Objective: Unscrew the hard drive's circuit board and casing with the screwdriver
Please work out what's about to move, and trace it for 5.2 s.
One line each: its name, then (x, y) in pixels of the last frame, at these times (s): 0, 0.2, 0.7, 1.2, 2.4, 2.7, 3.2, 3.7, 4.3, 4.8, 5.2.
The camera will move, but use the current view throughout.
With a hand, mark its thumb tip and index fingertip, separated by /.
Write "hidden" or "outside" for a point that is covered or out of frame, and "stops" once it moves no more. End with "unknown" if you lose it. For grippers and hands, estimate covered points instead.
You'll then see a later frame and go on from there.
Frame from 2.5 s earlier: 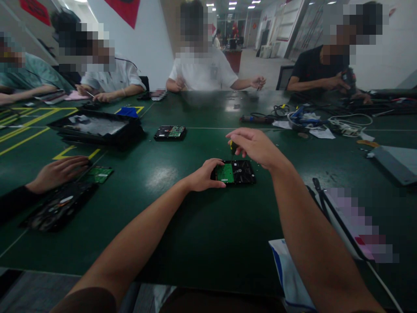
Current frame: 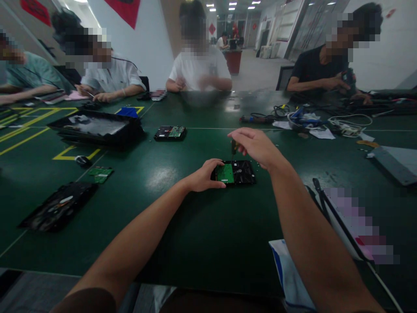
right hand: (232, 134)/(230, 138) (233, 135)/(234, 140) (234, 135)/(234, 141) (235, 132)/(230, 137) (231, 132)/(225, 140) (228, 140)/(231, 146) (231, 131)/(227, 139) (230, 133)/(234, 132) stops

